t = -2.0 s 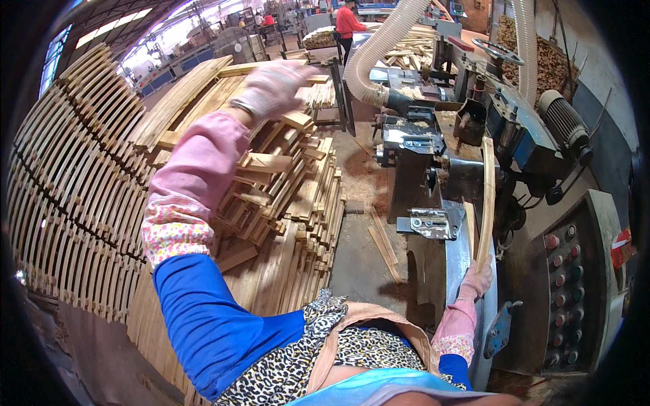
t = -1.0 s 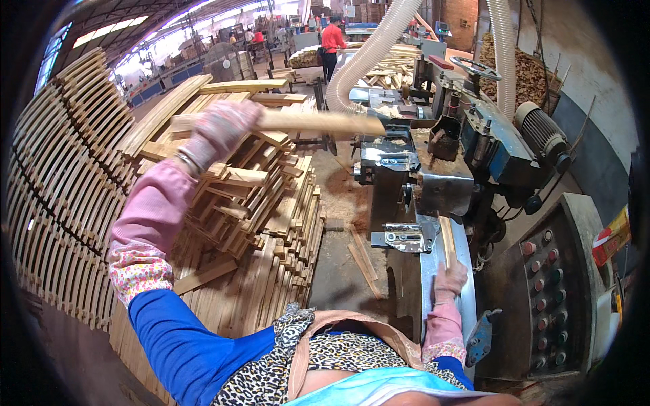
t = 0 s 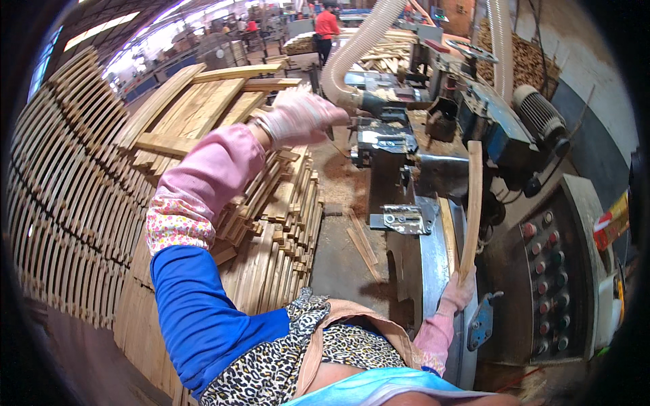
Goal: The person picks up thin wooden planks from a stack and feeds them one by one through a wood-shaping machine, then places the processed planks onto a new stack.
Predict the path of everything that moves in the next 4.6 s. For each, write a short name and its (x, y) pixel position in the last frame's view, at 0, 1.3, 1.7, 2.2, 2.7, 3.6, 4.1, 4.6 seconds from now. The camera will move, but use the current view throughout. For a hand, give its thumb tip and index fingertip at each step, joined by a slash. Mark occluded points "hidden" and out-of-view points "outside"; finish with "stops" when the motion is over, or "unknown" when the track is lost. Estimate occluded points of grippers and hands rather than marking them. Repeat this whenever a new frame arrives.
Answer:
curved wooden plank: (473, 211) (445, 215) hidden hidden hidden hidden hidden hidden
curved wooden plank: hidden (333, 158) (437, 276) (474, 212) (452, 264) (442, 218) hidden hidden
curved wooden plank: (157, 105) (157, 105) (157, 105) (157, 105) (157, 105) (342, 161) (455, 294) (471, 191)
left hand: (319, 137)/(337, 115) (297, 135)/(310, 127) (401, 233)/(430, 217) (320, 156)/(338, 127) (149, 118)/(144, 106) (304, 141)/(329, 128) (353, 150)/(382, 124) (200, 83)/(195, 57)
right hand: (457, 275)/(474, 268) (423, 249)/(441, 231) (434, 347)/(449, 334) (459, 274)/(472, 268) (450, 341)/(462, 338) (403, 244)/(425, 218) (440, 352)/(461, 345) (456, 259)/(470, 253)

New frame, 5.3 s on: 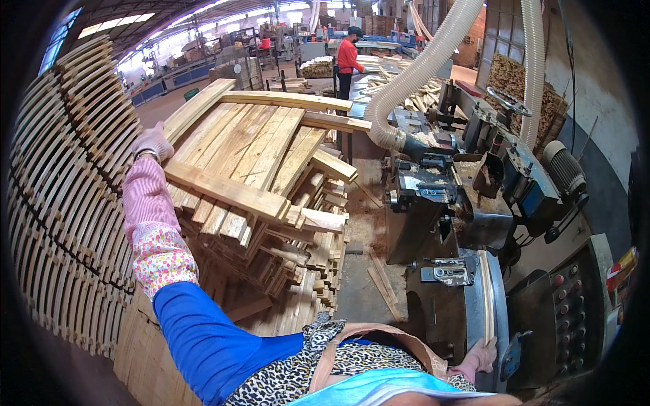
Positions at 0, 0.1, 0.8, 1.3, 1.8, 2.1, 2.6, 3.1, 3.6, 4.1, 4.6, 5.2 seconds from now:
curved wooden plank: (487, 296) (494, 295) (500, 268) hidden hidden hidden hidden hidden hidden hidden hidden hidden
curved wooden plank: (193, 110) (212, 103) (472, 235) (442, 277) (433, 257) (403, 269) (392, 238) (489, 331) (522, 259) (488, 337) (487, 280) (488, 258)
curved wooden plank: hidden hidden (494, 233) (493, 326) (493, 276) (488, 360) (486, 277) (490, 265) hidden hidden hidden hidden
curved wooden plank: (225, 189) (225, 189) (225, 189) (225, 189) (225, 189) (225, 189) (225, 189) (225, 189) (225, 189) (225, 189) (337, 208) (480, 344)
left hand: (162, 154)/(157, 125) (167, 151)/(162, 118) (473, 303)/(471, 283) (431, 319)/(431, 312) (422, 306)/(422, 304) (397, 304)/(393, 311) (398, 288)/(398, 290) (459, 358)/(459, 341) (390, 279)/(388, 265) (239, 201)/(266, 204) (369, 238)/(366, 243) (420, 352)/(422, 333)
right hand: (484, 342)/(494, 339) (485, 327)/(494, 323) (470, 303)/(481, 282) (475, 378)/(488, 369) (479, 329)/(489, 320) (463, 405)/(474, 398) (473, 303)/(479, 300) (473, 381)/(486, 370) (497, 313)/(508, 308) (477, 389)/(485, 383) (485, 308)/(491, 301) (467, 392)/(482, 380)

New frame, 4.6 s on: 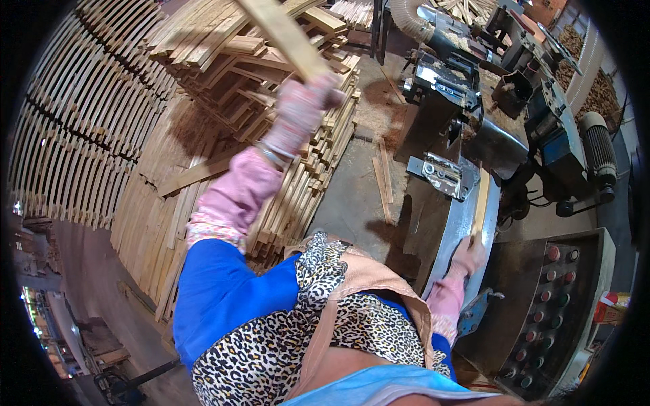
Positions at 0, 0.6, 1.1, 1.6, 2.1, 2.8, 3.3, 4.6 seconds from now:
curved wooden plank: (480, 206) (487, 178) hidden hidden hidden hidden hidden hidden
curved wooden plank: (282, 32) (448, 276) (515, 182) (455, 284) (480, 217) hidden hidden hidden
curved wooden plank: outside outside outside outside outside (454, 281) (521, 193) (489, 211)
curved wooden plank: hidden hidden hidden hidden hidden (265, 10) (265, 10) (451, 127)
left hand: (333, 82)/(333, 90) (381, 251)/(391, 230) (415, 100)/(410, 72) outside outside (395, 262)/(409, 250) (438, 151)/(448, 131) (457, 178)/(456, 156)
right hand: (468, 237)/(478, 234) (416, 327)/(435, 322) (481, 230)/(493, 231) (418, 334)/(432, 336) (451, 236)/(466, 236) (411, 338)/(432, 336) (474, 250)/(492, 252) (423, 227)/(451, 209)

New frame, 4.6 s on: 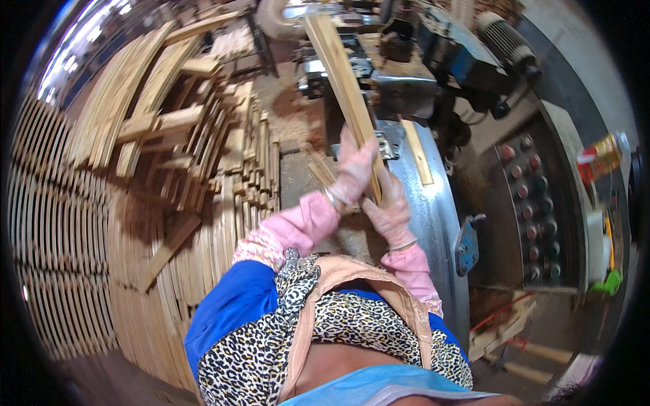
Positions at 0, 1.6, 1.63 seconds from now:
curved wooden plank: (347, 101) (421, 161) (421, 162)
curved wooden plank: (130, 91) (169, 10) (177, 4)
left hand: (371, 142)/(361, 123) (149, 65)/(146, 47) (163, 54)/(158, 38)
right hand: (369, 199)/(384, 171) (430, 211)/(433, 209) (428, 205)/(431, 203)

